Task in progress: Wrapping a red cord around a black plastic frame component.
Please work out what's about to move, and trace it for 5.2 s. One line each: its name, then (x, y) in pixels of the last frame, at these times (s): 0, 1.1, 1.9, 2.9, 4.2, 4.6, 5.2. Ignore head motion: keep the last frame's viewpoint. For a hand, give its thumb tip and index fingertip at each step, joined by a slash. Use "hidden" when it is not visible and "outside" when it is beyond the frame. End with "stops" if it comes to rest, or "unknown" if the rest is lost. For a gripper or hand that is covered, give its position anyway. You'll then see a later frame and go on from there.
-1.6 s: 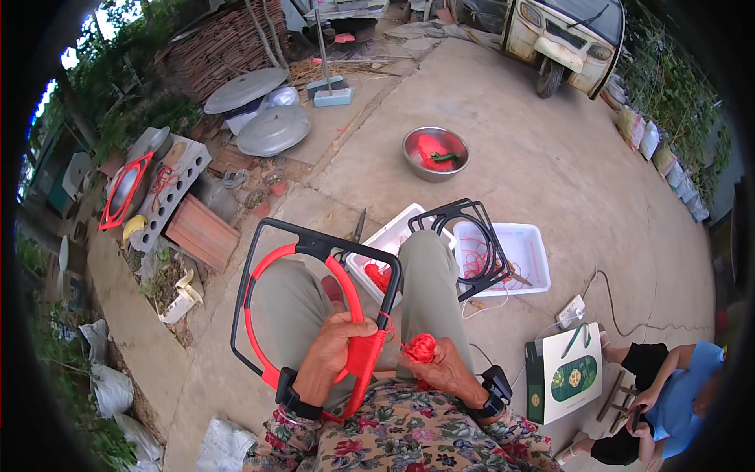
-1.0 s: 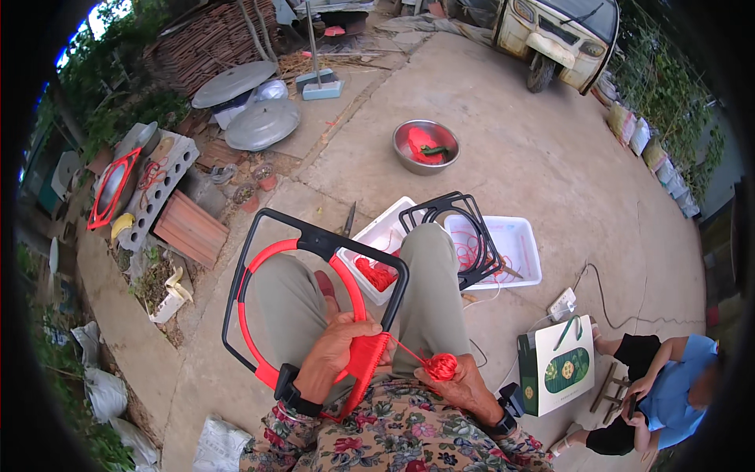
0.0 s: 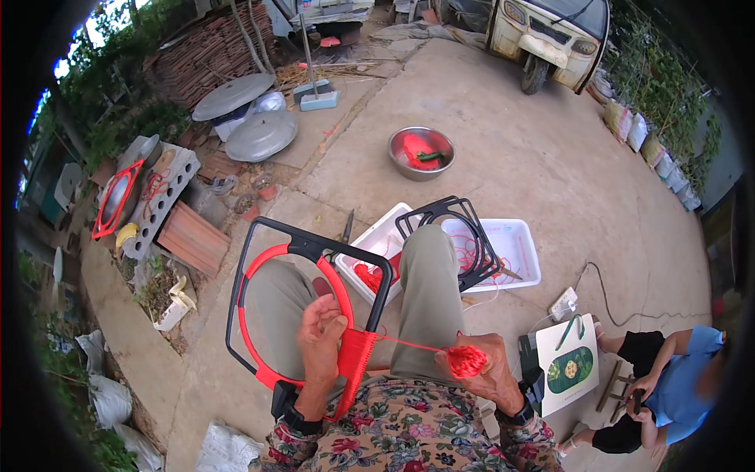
black plastic frame partly wrapped in red cord: (308, 316) (302, 315) (287, 310) stops
bundle of red cord: (466, 362) (385, 351) (380, 321) (354, 299) (431, 355) (388, 350) (402, 357)
left hand: (349, 319)/(343, 302) (364, 319)/(360, 318) (357, 313)/(352, 316) (356, 306)/(352, 306) (335, 308)/(340, 310) (342, 314)/(350, 318) (342, 326)/(338, 321)
right hand: (440, 361)/(456, 363) (388, 367)/(384, 351) (370, 324)/(373, 312) (378, 307)/(382, 286) (415, 355)/(419, 356) (368, 337)/(367, 344) (385, 349)/(394, 360)

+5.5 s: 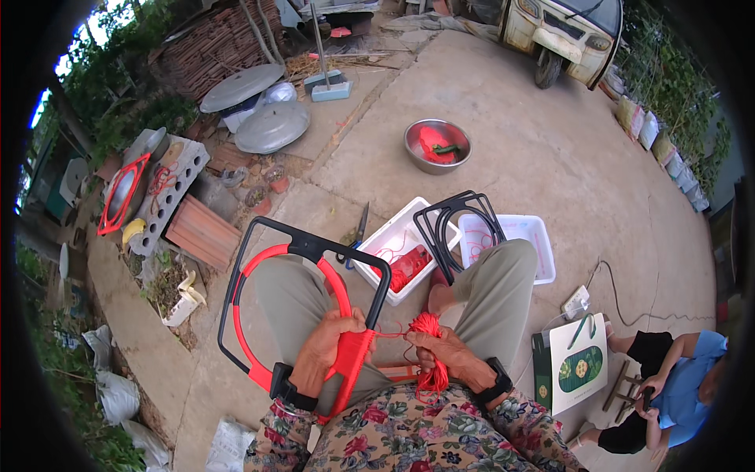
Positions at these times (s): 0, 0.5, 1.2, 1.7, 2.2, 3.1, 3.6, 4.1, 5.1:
bundle of red cord: (429, 352) (400, 258) (380, 276) (376, 281) (431, 300) (405, 331) (415, 337) (427, 279) (341, 301)
left hand: (361, 324)/(361, 326) (366, 310)/(369, 289) (362, 306)/(365, 299) (363, 324)/(366, 320) (374, 317)/(372, 312) (363, 306)/(360, 300) (356, 310)/(354, 311) (363, 309)/(360, 308) (346, 321)/(348, 302)
right hand: (412, 337)/(414, 342) (370, 294)/(361, 273) (377, 307)/(378, 306) (396, 307)/(397, 298) (433, 312)/(445, 285) (384, 315)/(383, 318) (396, 325)/(411, 332) (420, 286)/(429, 268) (361, 316)/(346, 294)

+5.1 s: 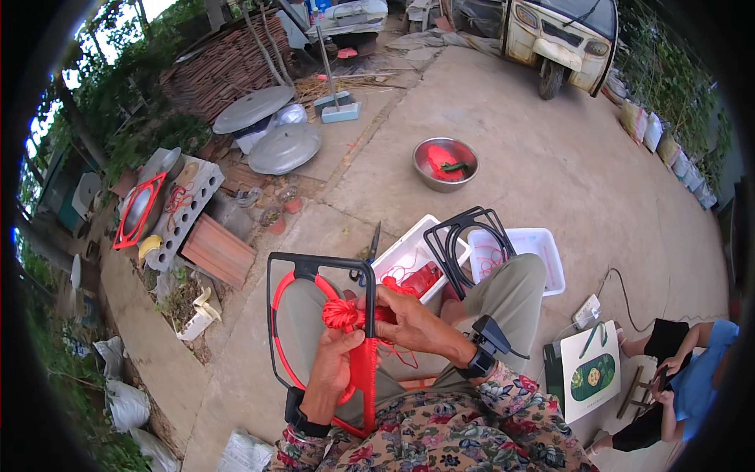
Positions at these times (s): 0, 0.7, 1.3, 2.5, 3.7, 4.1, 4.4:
bundle of red cord: (355, 314) (369, 319) (367, 316) (403, 305) (420, 365) (430, 364) (442, 365)
left hand: (360, 333)/(361, 315) (374, 330)/(374, 312) (373, 330)/(372, 313) (378, 329)/(379, 308) (377, 328)/(379, 322) (376, 333)/(376, 331) (379, 335)/(375, 332)
right hand: (373, 328)/(360, 307) (434, 337)/(437, 339) (357, 336)/(357, 286) (406, 271)/(413, 247) (398, 344)/(405, 359) (409, 344)/(417, 358) (420, 340)/(426, 350)

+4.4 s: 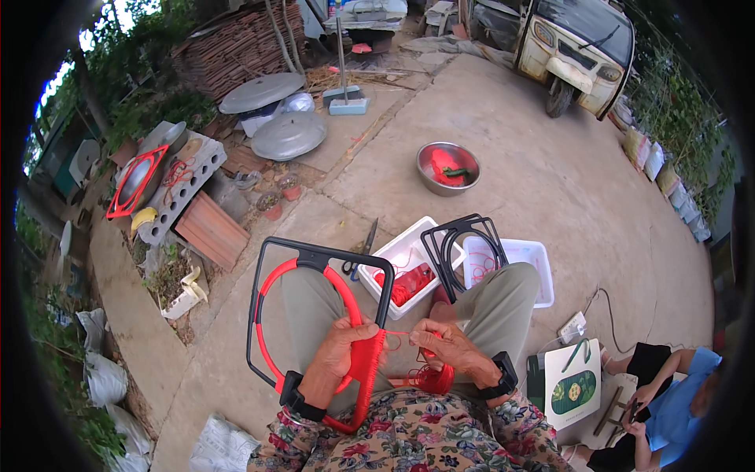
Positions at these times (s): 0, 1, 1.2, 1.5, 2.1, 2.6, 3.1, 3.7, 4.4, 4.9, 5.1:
bundle of red cord: (434, 363) (431, 354) (394, 295) (410, 280) (389, 290) (391, 288) (373, 309) (377, 311) (379, 316) (418, 310) (464, 345)
left hand: (374, 328)/(370, 325) (373, 324)/(371, 316) (376, 324)/(378, 316) (372, 312)/(373, 301) (366, 308)/(371, 303) (368, 315)/(378, 324) (380, 337)/(378, 322) (378, 329)/(380, 314) (373, 329)/(380, 311) (363, 319)/(372, 300) (363, 306)/(377, 291)
right hand: (415, 336)/(418, 347) (432, 357)/(423, 339) (395, 310)/(387, 283) (377, 303)/(370, 292) (394, 319)/(394, 310) (384, 317)/(377, 306) (403, 334)/(397, 325) (405, 339)/(397, 320) (391, 335)/(396, 314) (439, 324)/(438, 307) (515, 340)/(495, 326)

